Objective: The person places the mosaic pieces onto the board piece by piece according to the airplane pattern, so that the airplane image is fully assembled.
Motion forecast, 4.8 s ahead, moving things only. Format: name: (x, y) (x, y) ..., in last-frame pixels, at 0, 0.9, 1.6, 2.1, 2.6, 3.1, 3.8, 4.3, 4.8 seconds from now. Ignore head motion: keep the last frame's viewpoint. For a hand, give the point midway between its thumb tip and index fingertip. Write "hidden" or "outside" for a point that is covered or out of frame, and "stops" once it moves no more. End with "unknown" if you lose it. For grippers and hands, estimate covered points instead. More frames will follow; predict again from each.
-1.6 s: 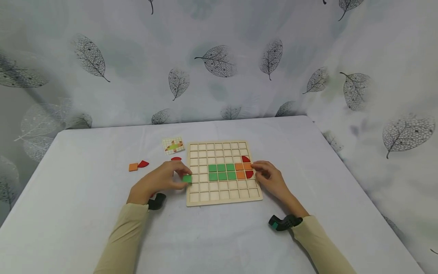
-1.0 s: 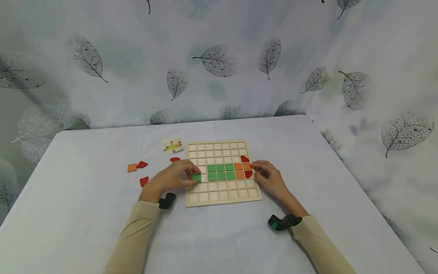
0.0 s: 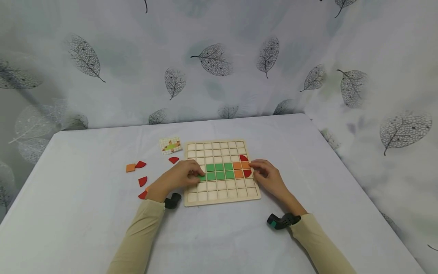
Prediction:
red quarter-circle tile: (174, 160) (174, 160) (174, 160) (173, 163) (175, 164) (174, 165) (179, 164) (187, 167) (194, 169)
left hand: (203, 179) (195, 172) (181, 165) (177, 166) (179, 166) (179, 166) (184, 165) (192, 168) (199, 171)

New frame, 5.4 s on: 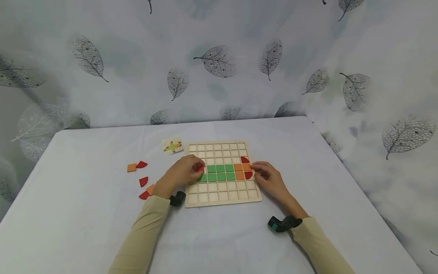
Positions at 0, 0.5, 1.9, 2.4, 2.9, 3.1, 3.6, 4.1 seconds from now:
left hand: (205, 170) (207, 170) (203, 171) (193, 173) (180, 175) (174, 175) (161, 178) (156, 184)

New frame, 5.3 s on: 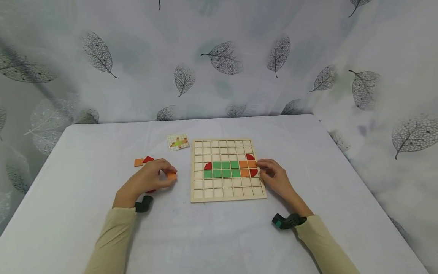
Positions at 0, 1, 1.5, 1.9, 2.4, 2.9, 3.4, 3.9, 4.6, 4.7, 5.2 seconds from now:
orange square tile: (172, 177) (197, 175) (207, 177) (215, 179) (224, 181) (228, 183) stops
left hand: (176, 178) (201, 178) (212, 180) (220, 182) (229, 184) (230, 184) (227, 183) (221, 182) (202, 179) (199, 179) (181, 176)

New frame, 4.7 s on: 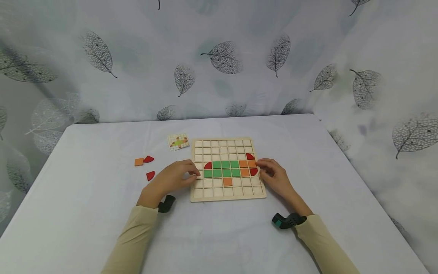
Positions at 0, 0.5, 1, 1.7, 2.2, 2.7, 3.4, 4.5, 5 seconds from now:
red quarter-circle tile: (150, 175) (150, 175) (150, 175) (151, 175) (154, 171) (167, 169) (181, 172) (207, 180) (216, 186)
left hand: (199, 178) (181, 176) (166, 173) (155, 176) (156, 174) (169, 172) (183, 175) (210, 184) (219, 188)

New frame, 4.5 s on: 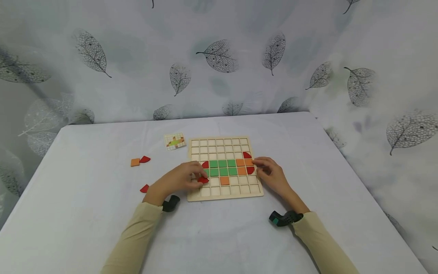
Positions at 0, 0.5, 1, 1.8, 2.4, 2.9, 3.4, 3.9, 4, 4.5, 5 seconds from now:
red quarter-circle tile: (203, 180) (213, 185) (219, 189) (227, 192) stops
left hand: (207, 183) (215, 187) (221, 190) (228, 192) (225, 189) (213, 186) (190, 172) (167, 163) (164, 162) (149, 160) (140, 163)

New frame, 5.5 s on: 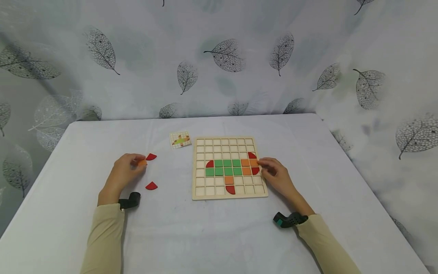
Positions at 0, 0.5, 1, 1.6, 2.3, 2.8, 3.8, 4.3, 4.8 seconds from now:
orange square tile: (142, 164) (144, 165) (147, 163) (155, 161) (171, 158) (185, 154) (213, 154) (221, 154) (226, 156)
left hand: (145, 163) (147, 164) (150, 162) (159, 161) (174, 157) (188, 154) (216, 154) (225, 156) (229, 157)

